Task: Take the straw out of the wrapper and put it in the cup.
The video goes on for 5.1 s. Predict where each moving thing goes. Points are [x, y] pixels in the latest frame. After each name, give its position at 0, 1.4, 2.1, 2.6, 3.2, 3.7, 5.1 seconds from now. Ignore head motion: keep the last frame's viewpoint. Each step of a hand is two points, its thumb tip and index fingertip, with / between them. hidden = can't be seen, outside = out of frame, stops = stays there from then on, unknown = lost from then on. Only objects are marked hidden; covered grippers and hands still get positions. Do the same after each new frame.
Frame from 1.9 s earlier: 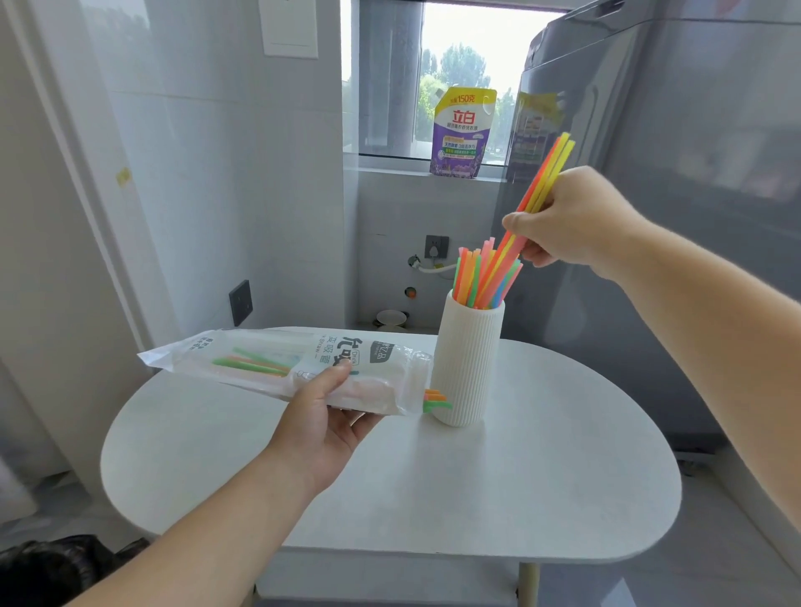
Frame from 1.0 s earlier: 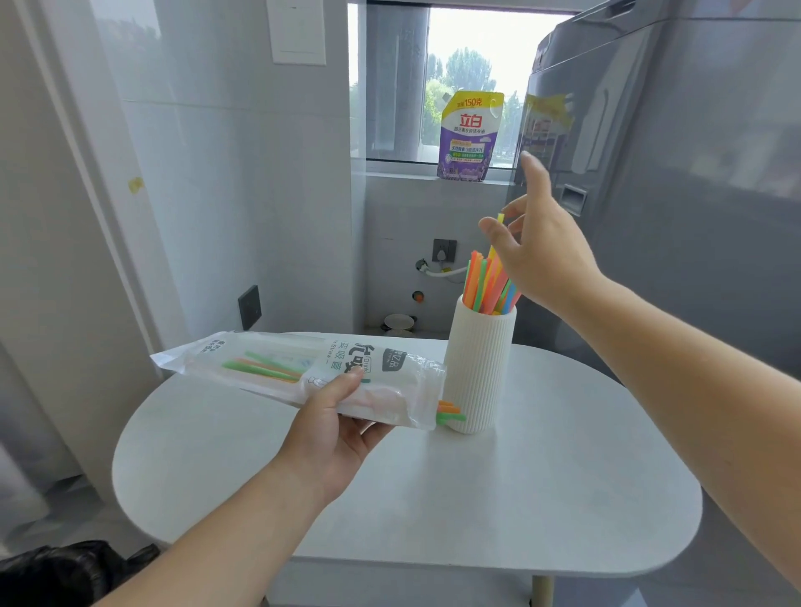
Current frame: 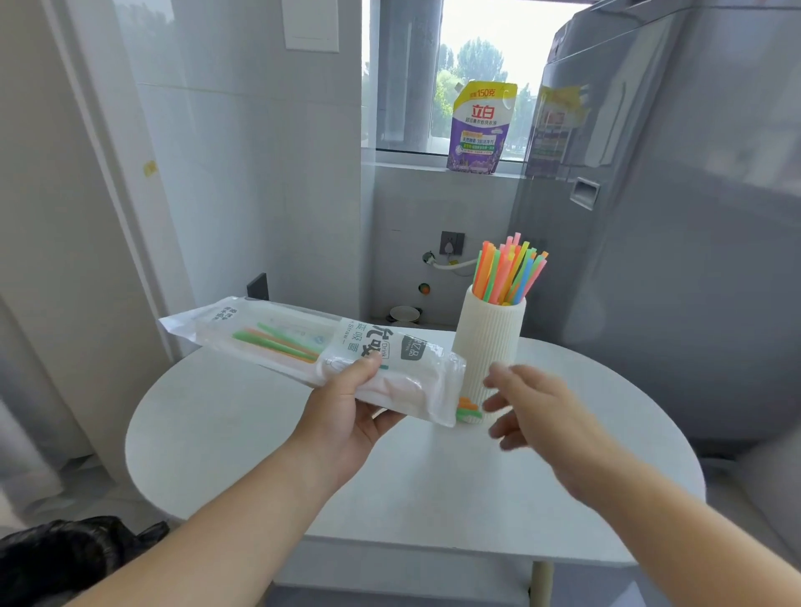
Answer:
white plastic straw wrapper: [319, 354] [313, 354] [317, 357] [309, 356] [316, 358] [309, 357] [299, 356]
bunch of green and orange straws: [360, 372] [393, 373] [409, 376] [436, 372] [455, 373] [467, 358] [600, 211]
left hand: [385, 356]/[390, 346] [384, 356]/[384, 341] [387, 352]/[388, 341] [381, 352]/[379, 341] [388, 356]/[388, 345] [380, 354]/[382, 348] [367, 351]/[367, 342]
right hand: [496, 369]/[484, 393] [496, 393]/[498, 395] [495, 392]/[490, 390] [526, 377]/[518, 376] [504, 363]/[498, 359] [527, 337]/[507, 343] [618, 169]/[616, 178]

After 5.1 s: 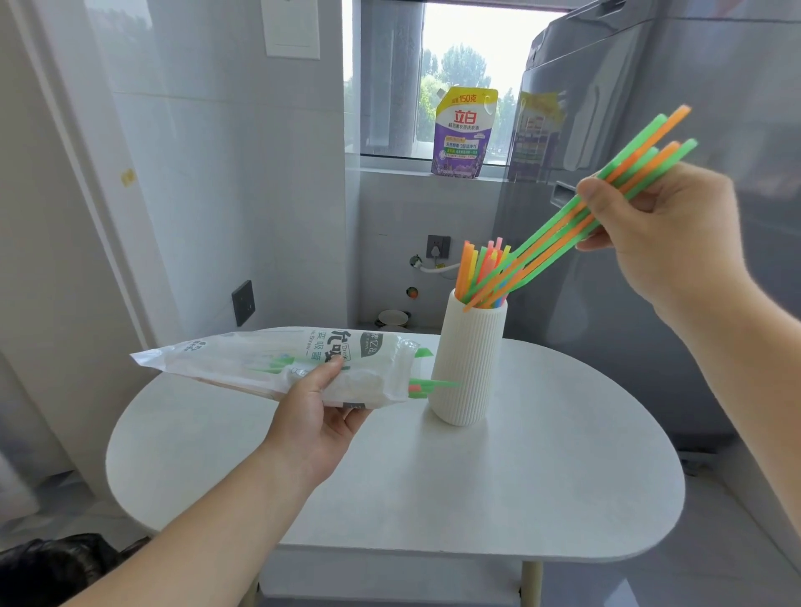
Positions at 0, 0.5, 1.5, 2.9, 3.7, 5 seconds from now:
white plastic straw wrapper: [283, 364] [284, 364] [288, 364] [298, 356] [308, 334] [304, 364]
bunch of green and orange straws: [573, 215] [559, 200] [509, 209] [477, 299] hidden hidden
bunch of green straws with one pink: [340, 375] [344, 377] [351, 380] [353, 377] [369, 384] [418, 369]
left hand: [351, 357]/[351, 348] [353, 358]/[352, 347] [357, 358]/[357, 346] [365, 357]/[368, 343] [388, 367]/[384, 338] [371, 362]/[373, 350]
right hand: [588, 175]/[587, 184] [570, 140]/[576, 153] [498, 163]/[510, 169] [482, 311]/[465, 335] [453, 408]/[436, 419] [496, 363]/[489, 356]

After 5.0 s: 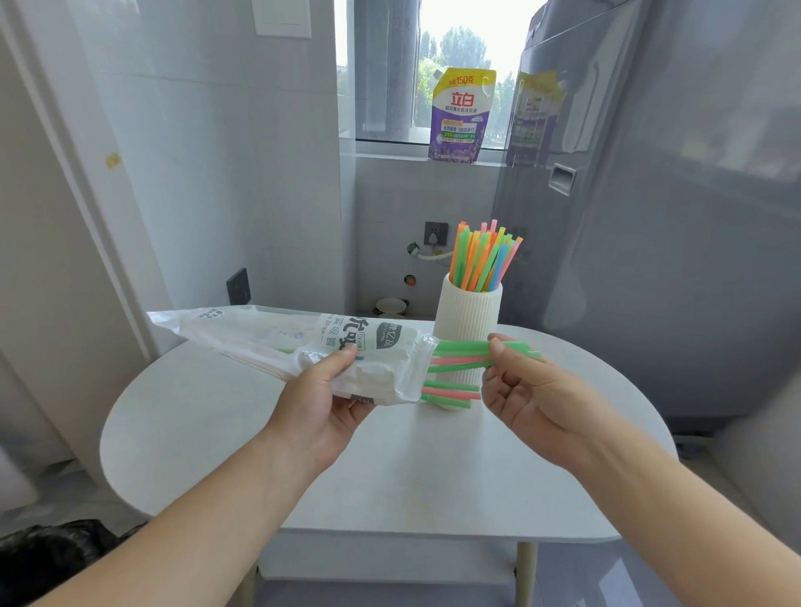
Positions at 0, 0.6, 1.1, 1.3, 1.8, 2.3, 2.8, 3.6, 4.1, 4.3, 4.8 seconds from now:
white plastic straw wrapper: [295, 349] [303, 353] [306, 353] [304, 350] [278, 348] [274, 349] [282, 349] [284, 350] [287, 350] stops
bunch of green straws with one pink: [411, 353] [410, 350] [414, 347] [429, 339] [521, 289] [604, 229] [612, 174] [602, 175] [515, 194] [493, 216] [473, 254]
bunch of green, pink and orange straws: [363, 379] [372, 379] [376, 377] [374, 372] [333, 362] [333, 364] [340, 370] [346, 373] stops
left hand: [363, 347]/[366, 335] [371, 350]/[374, 337] [376, 348]/[378, 340] [371, 344]/[376, 336] [338, 337]/[344, 333] [336, 338]/[340, 332] [343, 340]/[346, 334] [348, 340]/[351, 331] [349, 343]/[352, 332] stops
right hand: [489, 346]/[482, 339] [483, 331]/[462, 341] [480, 332]/[458, 334] [494, 321]/[470, 325] [580, 253]/[559, 264] [663, 180]/[644, 191] [653, 116]/[639, 119] [619, 134]/[607, 129] [521, 150]/[512, 149] [495, 163]/[496, 178] [460, 215]/[479, 230]

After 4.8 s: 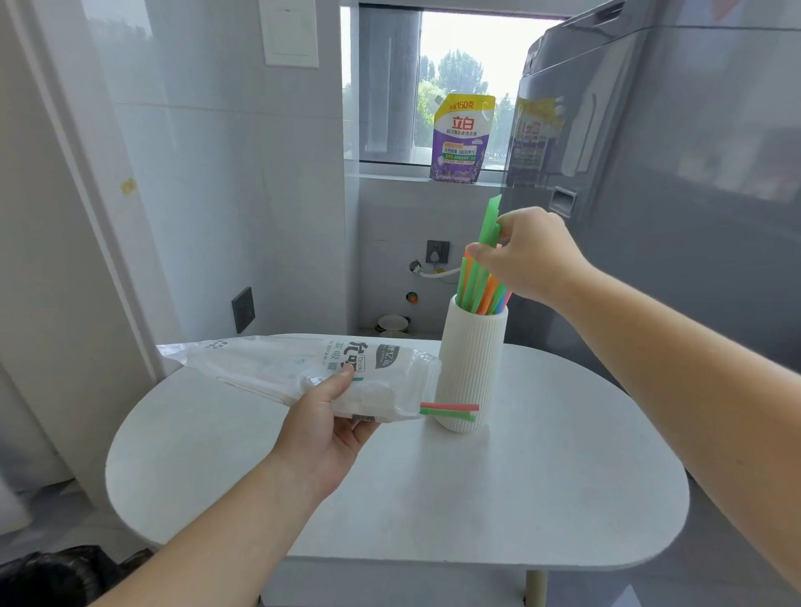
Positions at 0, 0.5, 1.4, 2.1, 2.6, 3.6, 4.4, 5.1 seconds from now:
white plastic straw wrapper: [300, 374] [301, 374] [301, 355] [338, 323] [365, 303] [304, 305] [306, 343] [328, 367]
bunch of green straws with one pink: [479, 278] [474, 293] hidden hidden hidden hidden hidden hidden
bunch of green, pink and orange straws: [359, 400] [360, 401] [367, 389] [371, 379] [373, 368] [365, 396] [421, 386] [457, 375]
left hand: [362, 368]/[364, 356] [362, 368]/[365, 357] [379, 361]/[378, 344] [420, 402]/[419, 366] [414, 378]/[420, 346] [369, 362]/[376, 324] [373, 359]/[367, 343] [389, 367]/[384, 356]
right hand: [466, 241]/[485, 255] [475, 248]/[472, 208] [491, 378]/[462, 412] [496, 407]/[445, 410] [441, 426]/[406, 436] [434, 420]/[411, 436] [499, 392]/[496, 395] [484, 357]/[471, 353]

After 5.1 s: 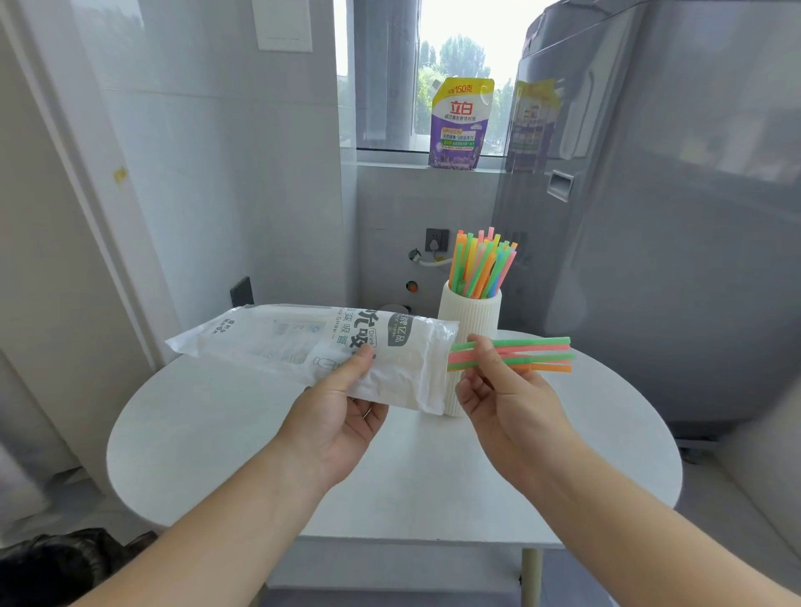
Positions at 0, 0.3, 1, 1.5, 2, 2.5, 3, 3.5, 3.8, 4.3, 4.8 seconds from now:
white plastic straw wrapper: [319, 350] [321, 351] [283, 348] [286, 348] [289, 346] [291, 345] stops
bunch of green, pink and orange straws: [448, 358] [463, 349] [608, 187] [575, 194] [535, 176] [531, 174] [499, 189] [477, 246] [474, 260] [470, 283] [470, 283]
left hand: [381, 350]/[376, 340] [380, 347]/[379, 340] [347, 343]/[341, 331] [348, 343]/[345, 329] [350, 342]/[348, 329] [352, 342]/[349, 328] [354, 343]/[351, 330] [355, 345]/[354, 332] [357, 344]/[356, 331] [356, 346]/[355, 333] [346, 344]/[352, 332]
right hand: [474, 339]/[462, 336] [492, 326]/[479, 336] [603, 159]/[602, 180] [569, 169]/[569, 180] [519, 148]/[533, 170] [516, 145]/[534, 168] [482, 161]/[508, 183] [452, 231]/[475, 236] [453, 204]/[498, 143] [450, 226]/[465, 192] [475, 216]/[484, 190]

